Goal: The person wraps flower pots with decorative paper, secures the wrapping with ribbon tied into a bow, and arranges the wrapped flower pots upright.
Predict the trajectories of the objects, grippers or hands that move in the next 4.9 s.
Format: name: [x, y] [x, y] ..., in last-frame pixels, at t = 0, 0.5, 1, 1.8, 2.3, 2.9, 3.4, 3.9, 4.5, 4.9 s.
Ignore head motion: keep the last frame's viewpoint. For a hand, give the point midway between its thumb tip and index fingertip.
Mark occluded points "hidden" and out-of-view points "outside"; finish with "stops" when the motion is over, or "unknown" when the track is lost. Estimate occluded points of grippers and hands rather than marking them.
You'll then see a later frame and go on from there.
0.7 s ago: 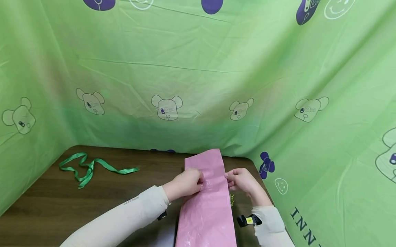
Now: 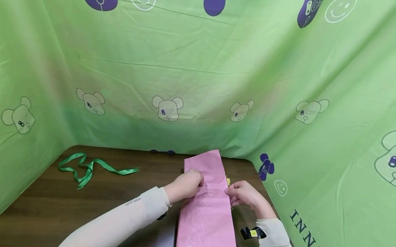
pink wrapping paper: [207, 203] [206, 204] [205, 205] [209, 205] [209, 205] [210, 202] [209, 200] [207, 199] [200, 192] [199, 190]
pot of yellow and white flowers: [228, 183] [228, 179] [227, 180] [222, 178] [223, 178] [224, 180] [217, 171] [217, 171] [209, 169] [207, 169]
right hand: [229, 196] [230, 197] [230, 198] [230, 195] [232, 194] [235, 182] [219, 182] [210, 189] [205, 192] [204, 192]

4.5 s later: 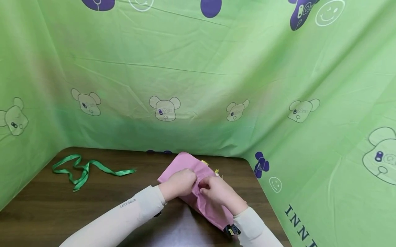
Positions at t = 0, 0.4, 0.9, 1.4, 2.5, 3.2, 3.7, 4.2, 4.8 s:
pink wrapping paper: [198, 190] [197, 188] [197, 187] [196, 188] [191, 186] stops
pot of yellow and white flowers: [209, 167] [207, 167] [206, 167] [201, 167] [189, 164] [191, 164] stops
left hand: [195, 186] [194, 186] [193, 190] [191, 194] [181, 195] [183, 198] [185, 196] [157, 187] [160, 193]
right hand: [203, 190] [202, 191] [201, 192] [198, 192] [189, 192] [192, 193] [189, 193] stops

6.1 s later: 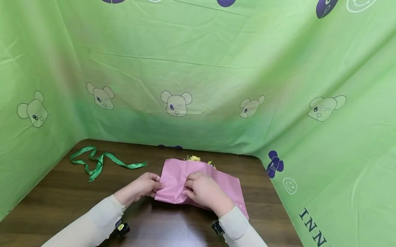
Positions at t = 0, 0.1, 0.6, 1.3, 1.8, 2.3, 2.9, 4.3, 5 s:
pink wrapping paper: [198, 185] [198, 185] [197, 184] [194, 184] [194, 184] [194, 183] [192, 185] stops
left hand: [168, 188] [167, 189] [167, 189] [161, 192] [160, 192] [159, 190] [156, 195] [157, 192] [158, 190]
right hand: [188, 192] [188, 192] [185, 190] [188, 185] [193, 182] [193, 182] [191, 184] [191, 187] [189, 189]

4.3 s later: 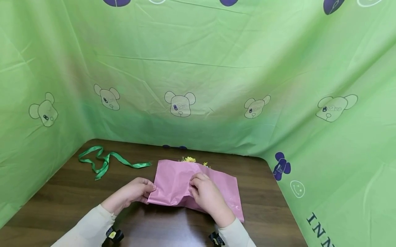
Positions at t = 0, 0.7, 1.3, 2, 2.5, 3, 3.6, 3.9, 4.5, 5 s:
left hand: [160, 192] [160, 190] [158, 191] [154, 184] [156, 190] [156, 189] stops

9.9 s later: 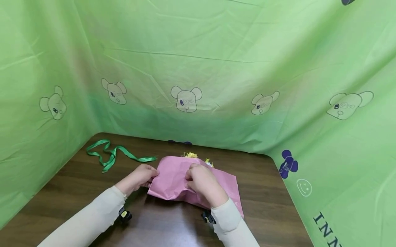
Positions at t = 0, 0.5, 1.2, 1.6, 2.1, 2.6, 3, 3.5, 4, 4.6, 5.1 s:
pink wrapping paper: [194, 183] [195, 183] [195, 183] [196, 184] [197, 184] [198, 185] [198, 185] [198, 185] [201, 187] stops
left hand: [162, 177] [163, 176] [167, 173] [170, 172] [174, 172] [179, 172] [180, 172] [184, 172] [193, 173] [195, 180] [188, 182]
right hand: [189, 184] [190, 185] [191, 186] [190, 186] [190, 186] [191, 185] [191, 185] [191, 185] [194, 185] [199, 183] [198, 182]

